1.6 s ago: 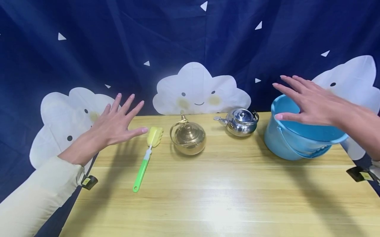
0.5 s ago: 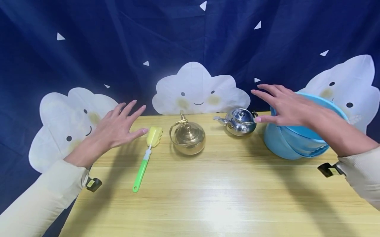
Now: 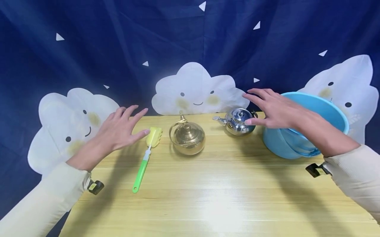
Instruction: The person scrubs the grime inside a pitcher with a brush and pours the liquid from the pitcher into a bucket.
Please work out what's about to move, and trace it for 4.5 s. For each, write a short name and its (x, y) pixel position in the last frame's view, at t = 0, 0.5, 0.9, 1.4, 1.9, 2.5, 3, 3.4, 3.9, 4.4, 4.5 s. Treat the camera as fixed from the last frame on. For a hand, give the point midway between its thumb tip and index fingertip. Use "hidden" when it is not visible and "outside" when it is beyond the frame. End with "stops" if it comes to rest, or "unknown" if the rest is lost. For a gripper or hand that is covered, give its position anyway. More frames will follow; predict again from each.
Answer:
left hand: (146, 120) (148, 121) (151, 122) (154, 123) (157, 123) (159, 125) (161, 127) (163, 127) (165, 130) stops
right hand: (244, 108) (237, 109) (230, 109) (224, 111) (221, 112) (216, 116) (211, 120) (207, 121) (202, 124) (195, 128) (194, 128)

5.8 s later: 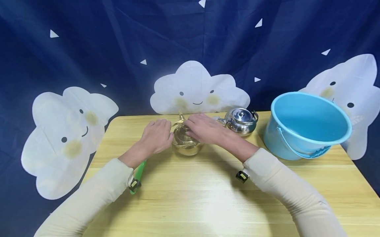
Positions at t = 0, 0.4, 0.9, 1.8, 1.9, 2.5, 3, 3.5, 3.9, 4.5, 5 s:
gold teapot: (188, 140) (188, 140) (189, 141) (193, 147) (194, 147) (196, 150) (198, 153) (199, 156) stops
gold teapot lid: (186, 134) (186, 134) (188, 135) (193, 140) (194, 141) (197, 144) (199, 147) (200, 150) stops
left hand: (167, 132) (167, 132) (169, 132) (173, 137) (173, 137) (177, 140) (178, 143) (179, 146) stops
right hand: (184, 129) (185, 130) (186, 131) (191, 136) (191, 136) (194, 139) (196, 142) (197, 145) stops

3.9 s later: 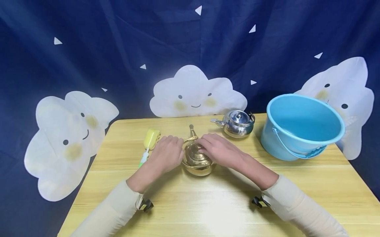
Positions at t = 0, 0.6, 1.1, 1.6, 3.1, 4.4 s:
gold teapot lid: (198, 152) (199, 153) (199, 152) (199, 152) (206, 145) (212, 141)
right hand: (196, 148) (196, 148) (197, 148) (197, 147) (206, 142) (211, 139)

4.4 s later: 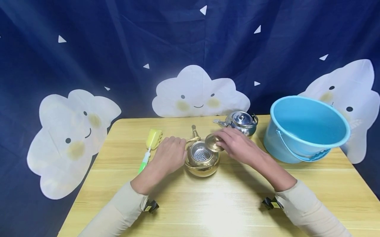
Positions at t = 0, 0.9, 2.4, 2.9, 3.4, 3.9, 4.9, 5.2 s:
gold teapot lid: (215, 142) (219, 142) (225, 143) (226, 143) (225, 144) stops
right hand: (214, 140) (217, 139) (225, 140) (226, 140) (226, 141) stops

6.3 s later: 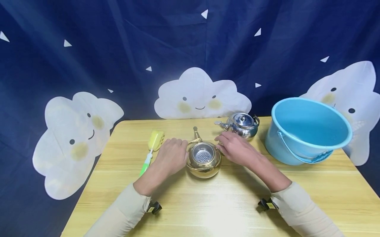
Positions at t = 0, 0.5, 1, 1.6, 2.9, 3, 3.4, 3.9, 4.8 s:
metal tea strainer: (203, 154) (203, 154) (203, 154) (203, 154) (203, 152) (203, 152) (202, 151) (206, 149) (217, 149)
right hand: (216, 144) (210, 146) (206, 147) (208, 147) (209, 148) (209, 148) (209, 147) (215, 145) (221, 144)

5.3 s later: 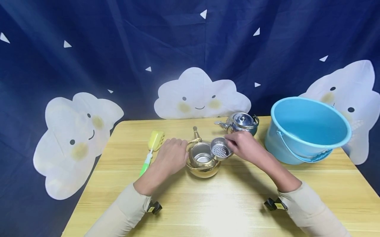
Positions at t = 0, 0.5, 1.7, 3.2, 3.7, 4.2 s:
metal tea strainer: (221, 149) (225, 149) (233, 152) (234, 161) stops
right hand: (226, 143) (228, 140) (239, 148) (237, 154) stops

